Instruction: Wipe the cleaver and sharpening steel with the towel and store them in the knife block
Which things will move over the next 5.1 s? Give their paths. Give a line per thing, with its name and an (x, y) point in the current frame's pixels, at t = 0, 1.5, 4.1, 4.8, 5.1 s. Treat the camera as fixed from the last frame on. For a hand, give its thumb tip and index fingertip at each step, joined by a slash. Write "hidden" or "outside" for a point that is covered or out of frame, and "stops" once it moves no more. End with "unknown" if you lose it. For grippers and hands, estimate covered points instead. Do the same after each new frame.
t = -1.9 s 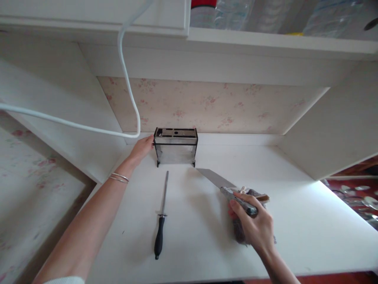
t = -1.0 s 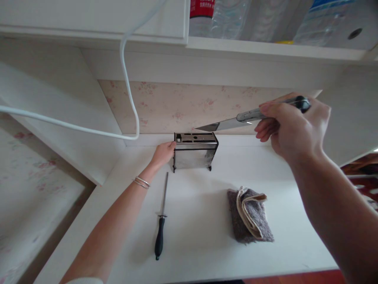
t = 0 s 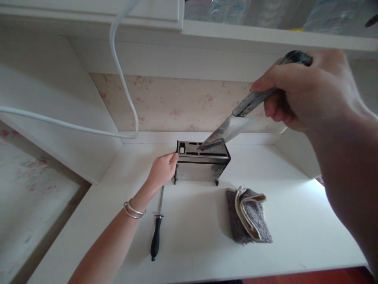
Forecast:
steel cleaver with grey handle: (239, 117) (212, 145) (217, 149) stops
black-handled sharpening steel: (159, 216) (159, 212) (110, 151) (173, 115) (187, 109)
folded grey towel: (249, 215) (249, 215) (240, 217) (242, 221) (242, 221)
left hand: (178, 155)/(179, 164) (161, 208)/(162, 203) (85, 147)/(91, 141) (161, 105)/(158, 102) (179, 97)/(174, 94)
right hand: (251, 84)/(254, 96) (208, 143)/(213, 147) (230, 206)/(226, 207) stops

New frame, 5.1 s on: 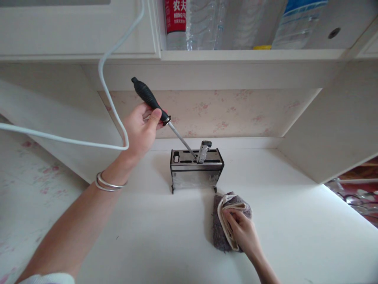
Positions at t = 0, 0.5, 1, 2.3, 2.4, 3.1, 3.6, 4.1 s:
black-handled sharpening steel: (167, 120) (177, 113) (179, 116) (183, 115) (182, 113) (194, 123) (194, 137) (194, 144)
left hand: (161, 110)/(160, 107) (174, 100)/(174, 100) (177, 102)/(176, 101) (182, 101)/(181, 99) (181, 101)/(180, 97) (196, 113)/(195, 110) (197, 138)/(195, 138) (196, 149)/(195, 148)
right hand: (225, 212)/(224, 213) (226, 212)/(224, 213) (226, 211)/(224, 213) (213, 171)/(215, 158) (214, 171)/(215, 158) (216, 170)/(219, 156) (216, 170)/(223, 158) (217, 174)/(224, 164)

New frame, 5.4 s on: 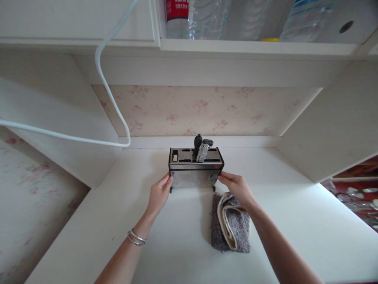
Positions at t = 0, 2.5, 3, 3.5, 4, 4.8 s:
folded grey towel: (230, 223) (229, 223) (227, 217) (276, 208) (272, 208) (272, 208)
metal knife block with black sides: (196, 168) (235, 153) stops
left hand: (172, 178)/(173, 171) (196, 201)/(194, 206) (183, 216)/(186, 229) (178, 215)/(173, 230) (181, 206)/(178, 215) (184, 205)/(182, 217)
right hand: (220, 177)/(216, 172) (242, 212)/(248, 206) (226, 211)/(230, 201) (273, 198)/(278, 198) (226, 196)/(227, 194) (189, 211)/(193, 222)

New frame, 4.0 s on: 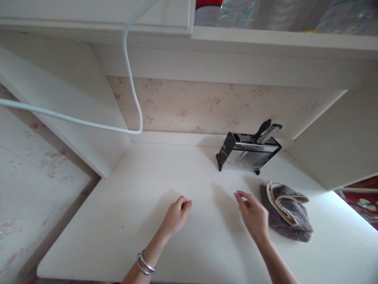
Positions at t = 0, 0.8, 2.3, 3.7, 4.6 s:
right hand: (237, 195)/(237, 193) (197, 207)/(201, 218) stops

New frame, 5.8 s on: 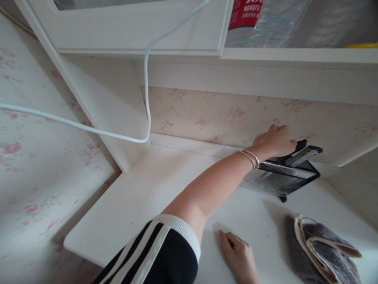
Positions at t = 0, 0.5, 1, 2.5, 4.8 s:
black-handled sharpening steel: (298, 147) (304, 145) (304, 142) hidden (149, 186)
left hand: (299, 140)/(289, 131) (310, 144)/(316, 136) (309, 145)/(315, 140) (358, 88)/(337, 119) (144, 197)/(146, 193)

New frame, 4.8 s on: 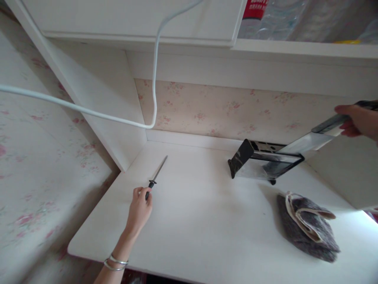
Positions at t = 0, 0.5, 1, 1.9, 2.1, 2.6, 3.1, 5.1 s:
steel cleaver with grey handle: hidden hidden hidden (161, 174) (159, 172) (155, 167) stops
black-handled sharpening steel: (153, 182) (152, 179) (147, 167) (141, 169) (141, 168) (141, 168) (141, 168) (144, 167)
metal knife block with black sides: (263, 161) (263, 161) (263, 161) (263, 161) (263, 161) (263, 161) (263, 161) (225, 150)
left hand: (150, 194)/(151, 190) (148, 190)/(149, 187) (146, 176)/(146, 172) (138, 180)/(141, 174) stops

